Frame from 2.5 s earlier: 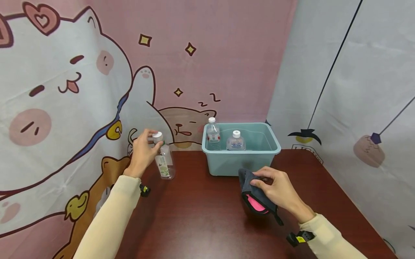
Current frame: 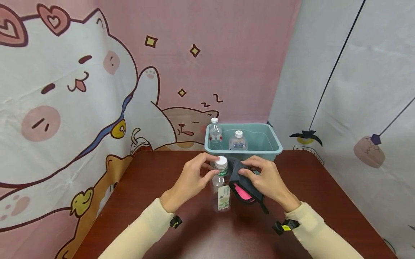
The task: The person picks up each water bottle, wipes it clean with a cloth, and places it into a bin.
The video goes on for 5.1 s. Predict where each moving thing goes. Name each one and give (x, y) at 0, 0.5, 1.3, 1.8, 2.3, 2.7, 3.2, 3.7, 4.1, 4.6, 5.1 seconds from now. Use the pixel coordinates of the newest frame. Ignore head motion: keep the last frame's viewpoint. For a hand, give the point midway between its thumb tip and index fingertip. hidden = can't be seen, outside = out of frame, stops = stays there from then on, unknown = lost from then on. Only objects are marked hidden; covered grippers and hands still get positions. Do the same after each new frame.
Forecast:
dark grey and pink cloth: (244, 183) (244, 179) (240, 182) (242, 194) (242, 205) (242, 204) (242, 189) (237, 184) (238, 185) (242, 196) (244, 206)
right hand: (243, 169) (243, 164) (235, 169) (240, 181) (239, 194) (239, 191) (240, 175) (236, 169) (234, 172) (239, 186) (238, 197)

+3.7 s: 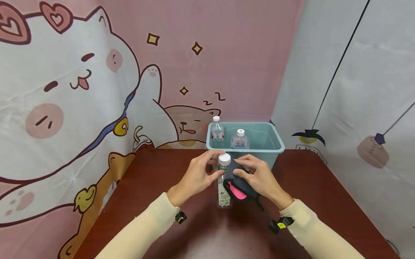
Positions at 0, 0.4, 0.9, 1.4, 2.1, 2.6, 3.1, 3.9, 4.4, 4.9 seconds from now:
dark grey and pink cloth: (239, 183) (239, 184) (243, 195) (245, 205) (246, 195) (245, 184) (240, 179) (244, 184) (244, 195) (245, 204)
right hand: (237, 167) (236, 171) (240, 184) (240, 195) (241, 181) (239, 171) (237, 164) (239, 174) (241, 184) (240, 193)

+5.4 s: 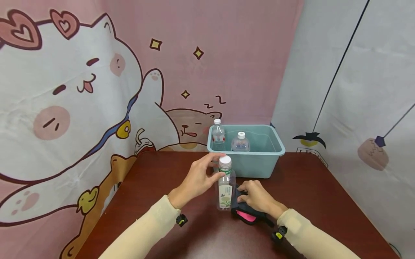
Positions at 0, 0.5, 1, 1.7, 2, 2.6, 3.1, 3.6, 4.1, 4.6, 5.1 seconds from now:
dark grey and pink cloth: (246, 206) (245, 198) (241, 185) (248, 183) (252, 185) (253, 185) (253, 186) (248, 185) (238, 180) (240, 187) (241, 204)
right hand: (240, 197) (242, 185) (238, 171) (247, 170) (251, 170) (252, 172) (252, 173) (247, 171) (235, 166) (237, 175) (237, 192)

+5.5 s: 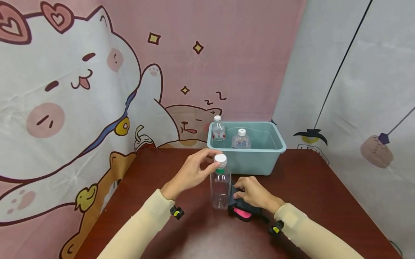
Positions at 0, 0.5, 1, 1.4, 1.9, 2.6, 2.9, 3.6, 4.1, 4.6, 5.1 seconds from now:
dark grey and pink cloth: (242, 204) (241, 191) (236, 181) (237, 182) (239, 187) (242, 205) (242, 205) (243, 189) (238, 182) (238, 181) (240, 187)
right hand: (237, 193) (237, 178) (233, 167) (232, 169) (237, 176) (237, 193) (237, 192) (238, 176) (234, 168) (233, 167) (237, 174)

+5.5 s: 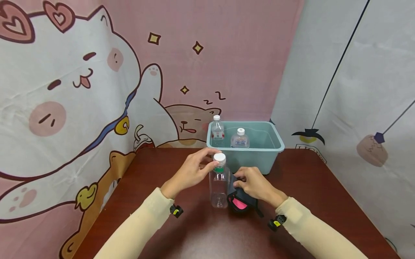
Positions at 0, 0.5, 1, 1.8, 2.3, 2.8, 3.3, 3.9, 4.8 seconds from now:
dark grey and pink cloth: (240, 195) (241, 204) (241, 203) (239, 184) (235, 180) (242, 180) (245, 180) stops
right hand: (237, 182) (236, 193) (236, 190) (234, 169) (232, 165) (239, 167) (245, 166) stops

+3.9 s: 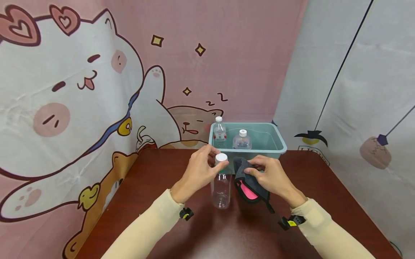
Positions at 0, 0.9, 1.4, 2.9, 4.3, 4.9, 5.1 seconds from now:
dark grey and pink cloth: (249, 182) (248, 185) (239, 177) (240, 205) (237, 180) (237, 186) (238, 192)
right hand: (249, 169) (247, 170) (239, 162) (235, 194) (232, 166) (235, 174) (236, 181)

